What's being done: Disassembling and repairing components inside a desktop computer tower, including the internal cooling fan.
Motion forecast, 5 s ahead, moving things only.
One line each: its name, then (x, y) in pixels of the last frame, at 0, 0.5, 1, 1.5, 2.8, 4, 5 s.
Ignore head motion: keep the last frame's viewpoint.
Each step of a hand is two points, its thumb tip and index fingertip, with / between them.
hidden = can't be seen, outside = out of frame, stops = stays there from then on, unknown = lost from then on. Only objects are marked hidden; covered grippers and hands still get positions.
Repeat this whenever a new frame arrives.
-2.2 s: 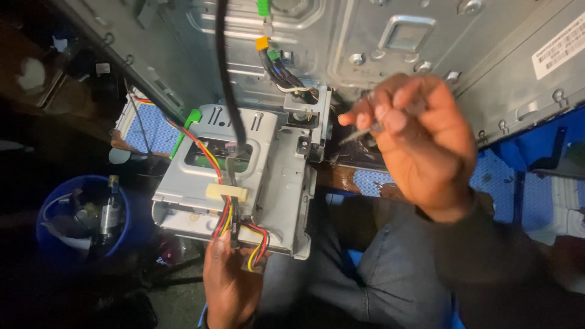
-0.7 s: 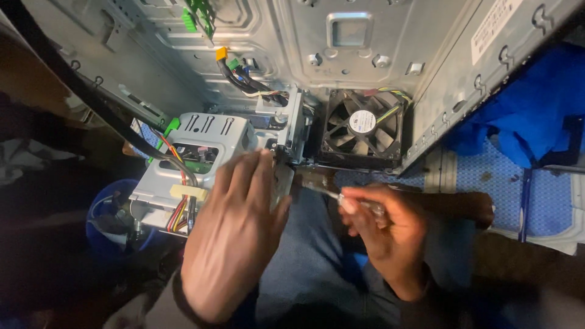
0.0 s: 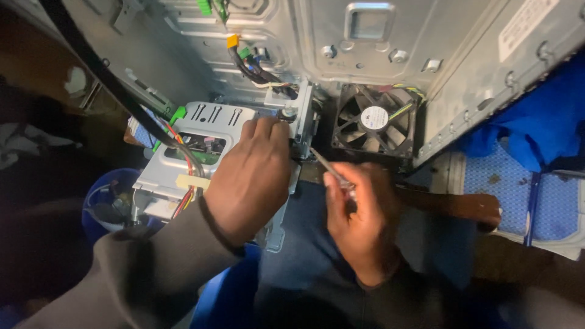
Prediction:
small clear-handled screwdriver: (335, 174) (294, 122) (297, 129) (295, 131) (296, 113) (309, 105) (296, 110)
hinged metal drive cage: (201, 164) (202, 174) (204, 174) (183, 163) (170, 148) (165, 145) (155, 107)
left hand: (278, 161)/(281, 140) (277, 248)/(264, 208) (263, 223)/(263, 201) (267, 205)/(256, 174) (269, 177)/(255, 148) (291, 182)/(249, 139) (297, 121)/(242, 95)
right hand: (329, 174)/(336, 161) (287, 126)/(288, 117) (283, 129)/(293, 126) (278, 128)/(284, 116) (284, 131)/(291, 118) (306, 113)/(306, 100) (304, 132)/(288, 109)

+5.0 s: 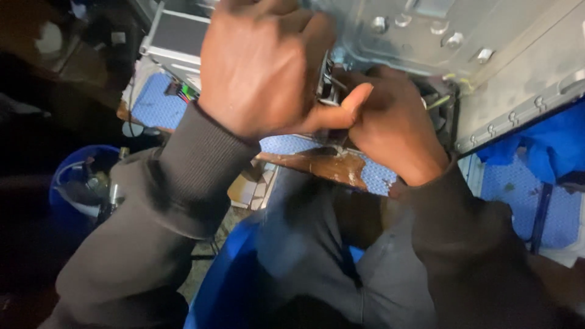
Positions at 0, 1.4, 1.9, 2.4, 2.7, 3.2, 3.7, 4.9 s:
small clear-handled screwdriver: (338, 84) outside hidden hidden hidden hidden hidden (469, 172)
open metal computer case: (366, 46) (366, 46) (388, 26) (376, 34) (376, 38) (370, 42) (363, 47) (346, 35)
hinged metal drive cage: (197, 50) (207, 55) (208, 48) (211, 93) (227, 134) (229, 151) (225, 154) (212, 152)
left hand: (358, 92)/(298, 54) (366, 95)/(314, 55) (361, 96)/(318, 55) (348, 152)/(312, 109) (332, 199)/(303, 165) (309, 229)/(291, 209) (308, 229)/(288, 211) (378, 279)/(377, 248)
right hand: (342, 110)/(330, 82) (527, 110)/outside (537, 96)/outside (524, 82)/(540, 71) (518, 82)/(537, 72) (524, 87)/(546, 82) (498, 101)/(504, 101) (422, 164)/(455, 136)

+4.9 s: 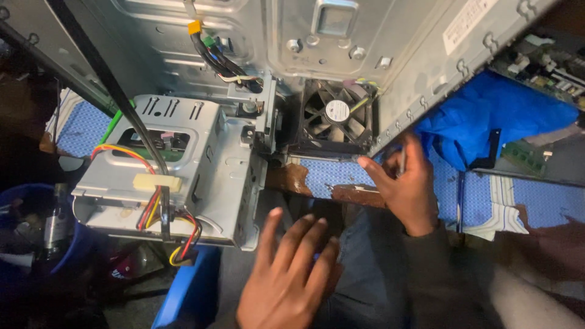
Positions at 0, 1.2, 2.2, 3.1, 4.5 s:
open metal computer case: (283, 53) (282, 57) (277, 74) (271, 78) (279, 60)
left hand: (336, 267)/(331, 238) (321, 143)/(288, 122) (300, 204)/(293, 182) (318, 199)/(302, 171) (313, 183)/(313, 160)
right hand: (364, 159)/(388, 133) (341, 157)/(354, 115) (336, 160)/(341, 124) (335, 164)/(340, 137) (344, 169)/(361, 135)

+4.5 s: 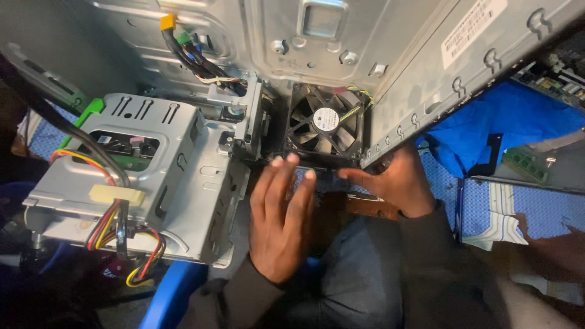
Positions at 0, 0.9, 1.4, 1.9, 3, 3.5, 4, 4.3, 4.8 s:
open metal computer case: (270, 55) (274, 46) (283, 43) (278, 64) (275, 51) (277, 35) (275, 24) (277, 36) (281, 51)
left hand: (308, 195)/(308, 172) (294, 168)/(294, 124) (306, 166)/(305, 108) (312, 142)/(309, 94) (311, 140)/(316, 83) (314, 144)/(325, 87) (301, 162)/(329, 108) (305, 166)/(328, 111) (295, 162)/(312, 119)
right hand: (342, 178)/(362, 139) (341, 177)/(350, 124) (355, 144)/(351, 110) (362, 127)/(354, 127) (376, 112)/(362, 135) (381, 113)/(365, 131) (386, 127)/(361, 124) (386, 124)/(358, 125) (388, 175)/(381, 145)

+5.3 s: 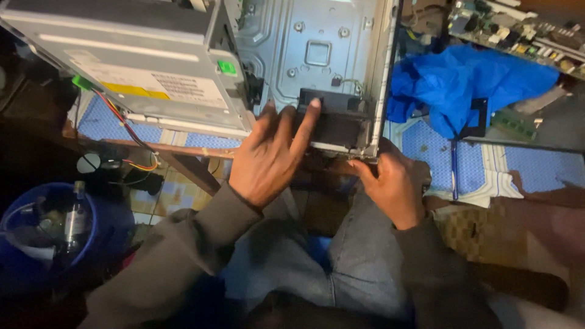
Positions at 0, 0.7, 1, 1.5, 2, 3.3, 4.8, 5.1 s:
small clear-handled screwdriver: hidden hidden (387, 164) hidden hidden hidden (374, 151) (370, 140)
open metal computer case: (283, 55) (289, 85) (285, 86) (288, 90) (275, 90) (266, 92) (270, 30) (275, 20)
left hand: (295, 142)/(311, 100) (292, 135)/(316, 103) (297, 137)/(315, 105) (314, 163)/(316, 122) (298, 183)/(288, 178) (246, 145)/(202, 127) (257, 144)/(212, 118) (260, 130)/(209, 101)
right hand: (352, 160)/(363, 150) (363, 157)/(368, 162) (355, 156)/(373, 147) (364, 157)/(379, 120) (363, 162)/(374, 134) (353, 159)/(376, 123) (374, 163)/(385, 126) (373, 153)/(386, 120)

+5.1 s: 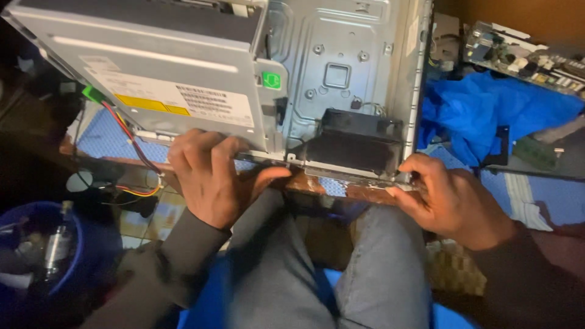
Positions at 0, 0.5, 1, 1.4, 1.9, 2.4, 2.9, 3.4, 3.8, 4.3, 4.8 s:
small clear-handled screwdriver: (393, 184) (390, 182) (390, 182) (395, 182) (396, 183) (390, 201) (387, 192) (392, 197) (401, 205) (391, 205) (392, 201)
open metal computer case: (306, 69) (307, 62) (305, 61) (305, 63) (311, 64) (312, 87) (310, 75) (310, 77) stops
left hand: (285, 170)/(239, 142) (286, 172)/(243, 144) (284, 175)/(245, 146) (338, 204)/(336, 180) (396, 156)/(362, 120) (395, 163)/(358, 130) (394, 152)/(352, 130) (386, 202)/(378, 129) (385, 198)/(341, 151) (386, 194)/(353, 132) (388, 194)/(355, 133)
right hand: (395, 196)/(409, 164) (391, 196)/(408, 163) (392, 198)/(401, 161) (396, 193)/(410, 168) (395, 192)/(410, 168) (401, 209)/(407, 178) (392, 201)/(403, 172) (410, 214)/(401, 204) (404, 214)/(397, 203) (397, 215)/(390, 206) (400, 214)/(395, 200)

